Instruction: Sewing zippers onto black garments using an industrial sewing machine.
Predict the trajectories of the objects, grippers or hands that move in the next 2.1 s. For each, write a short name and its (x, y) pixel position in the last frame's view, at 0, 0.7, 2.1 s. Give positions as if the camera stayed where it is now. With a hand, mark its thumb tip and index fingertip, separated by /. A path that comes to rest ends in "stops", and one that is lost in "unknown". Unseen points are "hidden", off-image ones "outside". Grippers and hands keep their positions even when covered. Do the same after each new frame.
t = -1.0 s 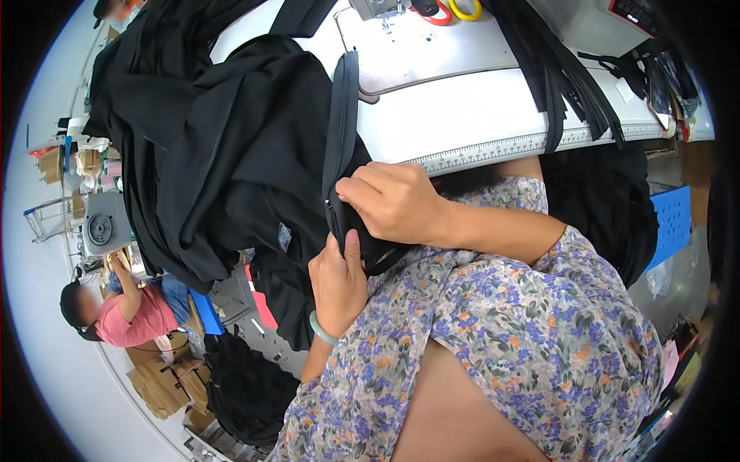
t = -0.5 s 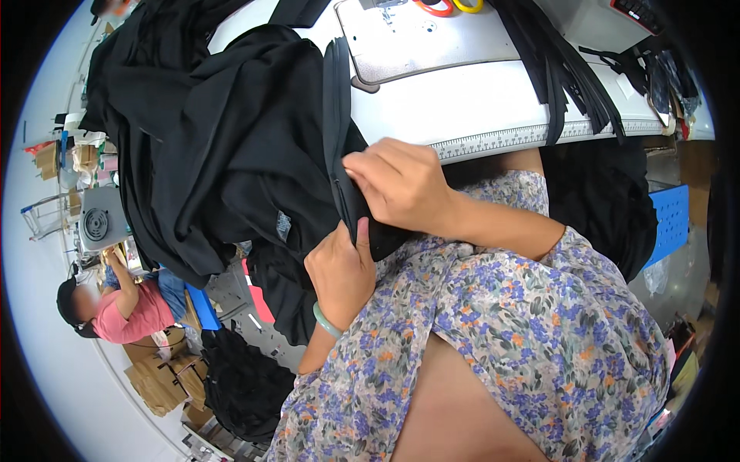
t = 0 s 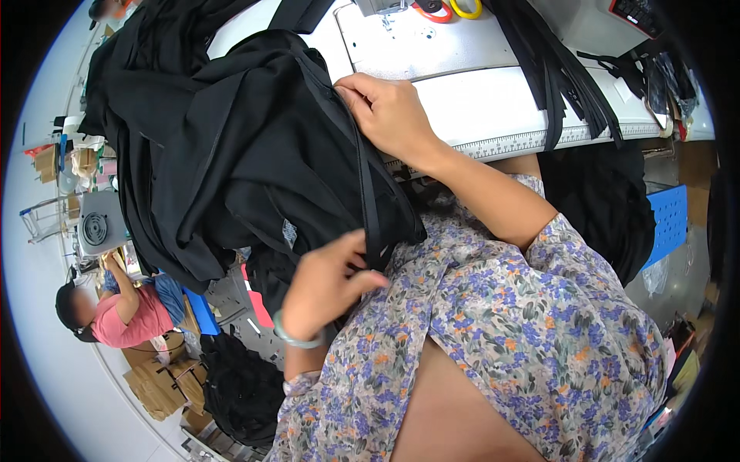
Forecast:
black garment: (283, 156) (295, 180) (305, 112)
black zipper: (356, 144) (334, 147) (391, 111)
left hand: (384, 269)/(375, 237) (310, 135)/(312, 123) (365, 107)/(370, 88)
right hand: (341, 94)/(340, 89) (353, 138)/(346, 129) (414, 99)/(407, 90)

